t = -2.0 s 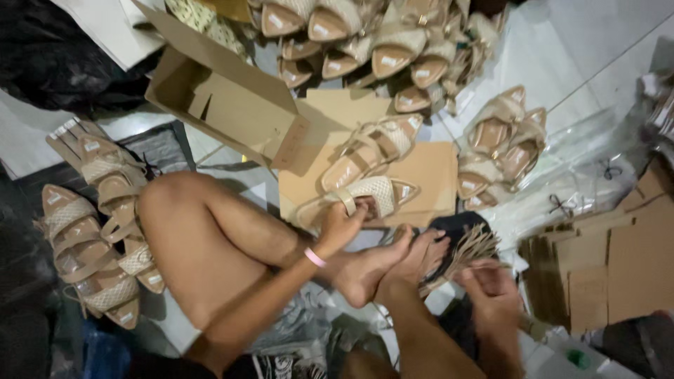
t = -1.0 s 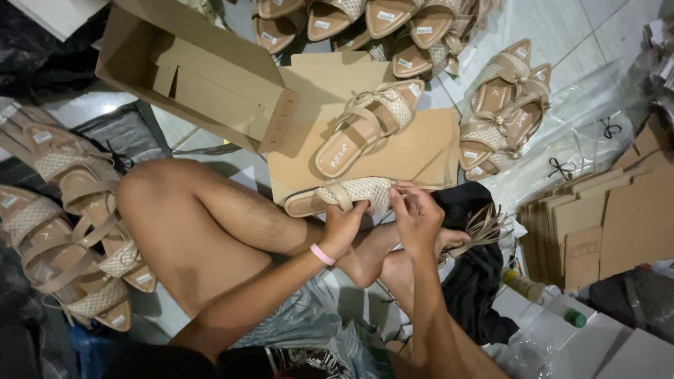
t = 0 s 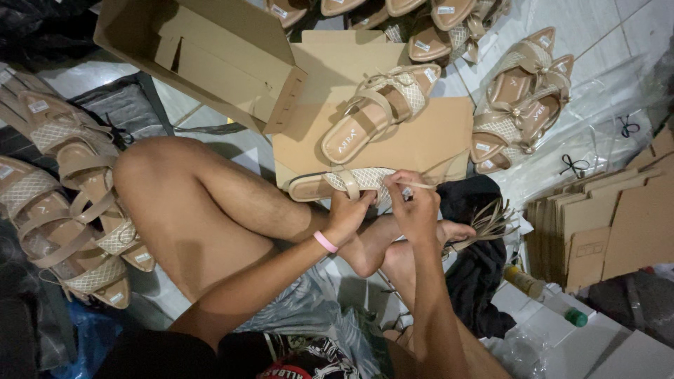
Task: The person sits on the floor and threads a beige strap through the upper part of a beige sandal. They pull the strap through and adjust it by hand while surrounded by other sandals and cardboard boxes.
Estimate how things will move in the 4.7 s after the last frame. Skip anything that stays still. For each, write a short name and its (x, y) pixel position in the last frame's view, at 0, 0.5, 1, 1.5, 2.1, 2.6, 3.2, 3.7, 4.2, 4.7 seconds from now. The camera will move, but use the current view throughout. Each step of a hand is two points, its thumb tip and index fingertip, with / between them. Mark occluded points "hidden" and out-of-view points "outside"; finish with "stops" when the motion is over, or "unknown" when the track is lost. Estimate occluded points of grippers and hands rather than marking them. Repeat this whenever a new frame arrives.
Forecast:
beige woven sandal: (354, 182) (358, 179) (361, 178) (367, 177) stops
thin beige strap: (415, 184) (419, 170) (431, 170) (444, 168) (442, 166) (446, 162) (449, 163) (451, 154) (451, 148) (447, 159)
left hand: (378, 186)/(378, 186) (381, 183)/(380, 182) (388, 184)/(386, 183) (394, 186)/(394, 181) (394, 186)/(396, 185) (396, 187)/(399, 184) (398, 187)/(401, 182) (397, 184)/(399, 180) stops
right hand: (389, 180)/(395, 176) (393, 177)/(399, 169) (404, 177)/(405, 174) (409, 175)/(413, 175) (411, 189)/(411, 177) (414, 184)/(418, 175) (417, 182)/(420, 177) (414, 181)/(418, 176) stops

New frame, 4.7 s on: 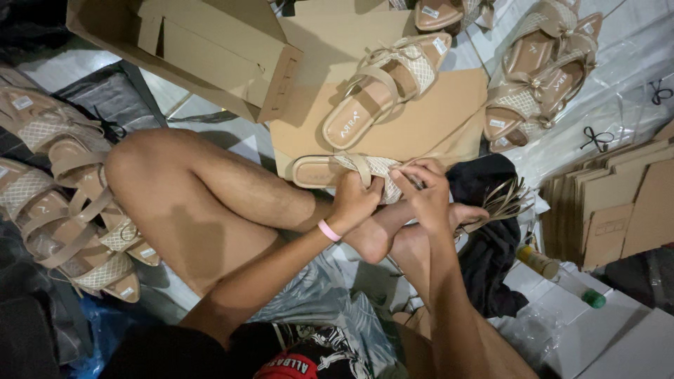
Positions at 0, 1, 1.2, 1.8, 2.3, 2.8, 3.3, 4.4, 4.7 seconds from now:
beige woven sandal: (358, 169) (353, 185) (353, 187) (351, 188) (349, 189) (350, 187) (351, 189) stops
thin beige strap: (423, 156) (421, 171) (419, 174) (415, 176) (412, 176) (411, 173) (411, 173) (409, 175) (406, 180)
left hand: (383, 175)/(382, 174) (378, 195)/(378, 193) (378, 197)/(379, 191) (375, 200)/(381, 191) (372, 201)/(379, 190) (375, 193)/(376, 189) (375, 196)/(375, 188) (375, 195)/(378, 191) (375, 200)/(379, 196)
right hand: (393, 175)/(396, 168) (387, 189)/(392, 181) (387, 192)/(391, 185) (382, 194)/(386, 190) (379, 196)/(384, 191) (383, 191)/(385, 186) (383, 193)/(385, 189) (384, 197)/(402, 189) (386, 212)/(385, 202)

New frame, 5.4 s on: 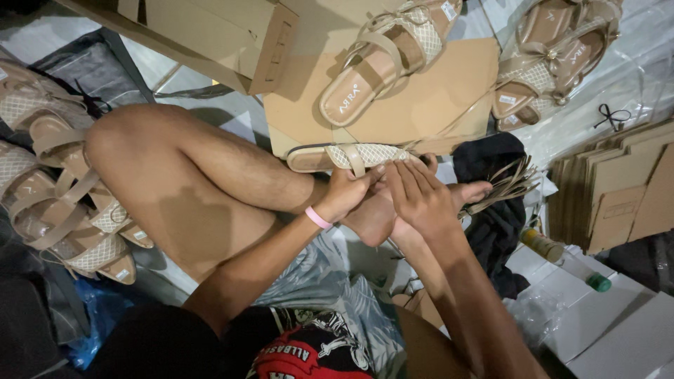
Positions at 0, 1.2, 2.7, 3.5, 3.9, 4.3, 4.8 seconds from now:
beige woven sandal: (355, 157) (362, 157) (356, 160) (369, 144) (379, 156) (374, 174) (374, 179)
thin beige strap: (423, 139) (425, 137) (426, 136) (431, 96) (439, 105) (411, 117) (477, 132)
left hand: (381, 168)/(383, 162) (388, 163)/(392, 157) (383, 163)/(386, 156) (368, 183)/(368, 168) (376, 153)/(389, 150) (372, 167)/(387, 163) (381, 165)/(385, 161)
right hand: (397, 175)/(394, 163) (400, 168)/(404, 157) (392, 191)/(390, 183) (399, 144)/(414, 122) (410, 126)/(415, 114) (405, 122)/(404, 121) (453, 127)/(451, 121)

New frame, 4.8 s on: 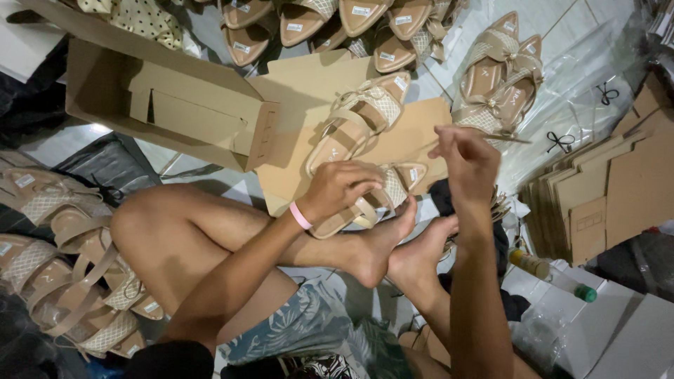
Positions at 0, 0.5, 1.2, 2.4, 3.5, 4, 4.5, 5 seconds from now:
thin beige strap: (469, 136) (399, 214) (398, 200) (372, 185) (391, 195) (391, 199) (382, 200) (371, 213)
left hand: (375, 184)/(379, 180) (376, 179)/(377, 177) (378, 176)/(376, 170) (372, 178)/(374, 172) (368, 178)/(373, 175) (379, 178)/(375, 175) (378, 182)/(374, 180) (363, 180)/(364, 180)
right hand: (443, 134)/(440, 130) (495, 319)/(439, 270) (400, 237)/(406, 230) (363, 211)/(362, 200) (441, 225)/(427, 225) (440, 249)/(460, 239) (388, 207)/(389, 201) (375, 217)/(369, 214)

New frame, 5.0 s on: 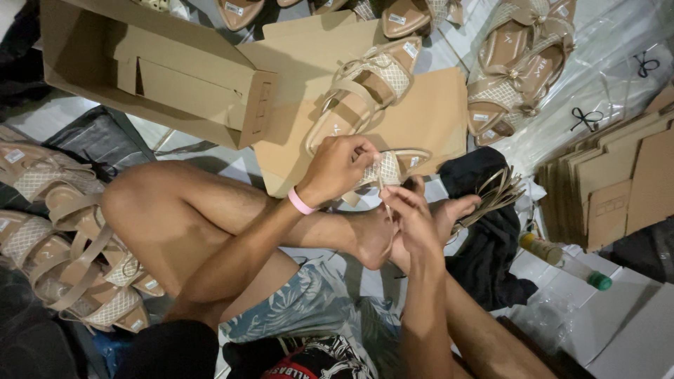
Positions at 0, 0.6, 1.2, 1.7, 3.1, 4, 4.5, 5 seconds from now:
thin beige strap: (381, 187) (379, 194) (383, 182) (379, 176) (380, 197) (374, 161) (375, 180) (374, 160)
left hand: (375, 153)/(375, 154) (373, 173)/(383, 157) (374, 173)/(380, 144) (376, 156)/(372, 152) (366, 167)/(373, 154) (364, 161)/(370, 134) (367, 166)/(372, 156) (370, 159)/(367, 153)
right hand: (385, 191)/(380, 188) (383, 191)/(383, 190) (387, 191)/(389, 188) (382, 179)/(384, 178) (383, 191)/(377, 190) (375, 164)/(382, 161) (382, 170)/(374, 179) (379, 165)/(385, 165)

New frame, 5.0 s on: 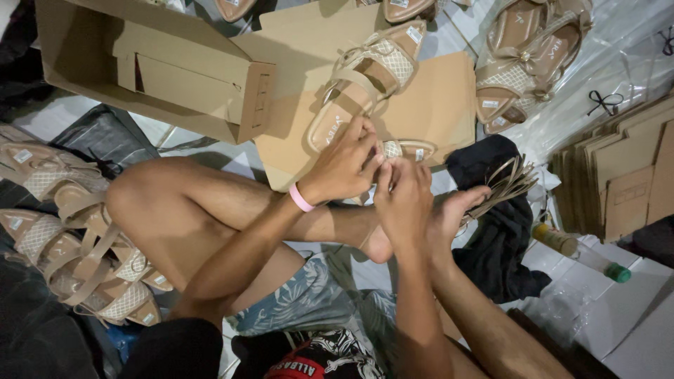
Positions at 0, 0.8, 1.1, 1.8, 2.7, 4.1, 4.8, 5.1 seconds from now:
thin beige strap: (381, 161) (381, 171) (379, 199) (381, 165) (380, 165) (377, 150) stops
left hand: (377, 160)/(375, 154) (382, 146)/(378, 143) (380, 148)/(379, 147) (381, 164)/(383, 154) (377, 150)/(374, 148) (365, 144)/(373, 133) (387, 118)/(383, 118) (392, 114)/(384, 118)
right hand: (385, 165)/(391, 165) (389, 169)/(389, 169) (384, 170)/(378, 172) (383, 163)/(385, 157) (380, 172)/(392, 162) (382, 163)/(390, 150) (387, 163)/(393, 148) (386, 174)/(390, 156)

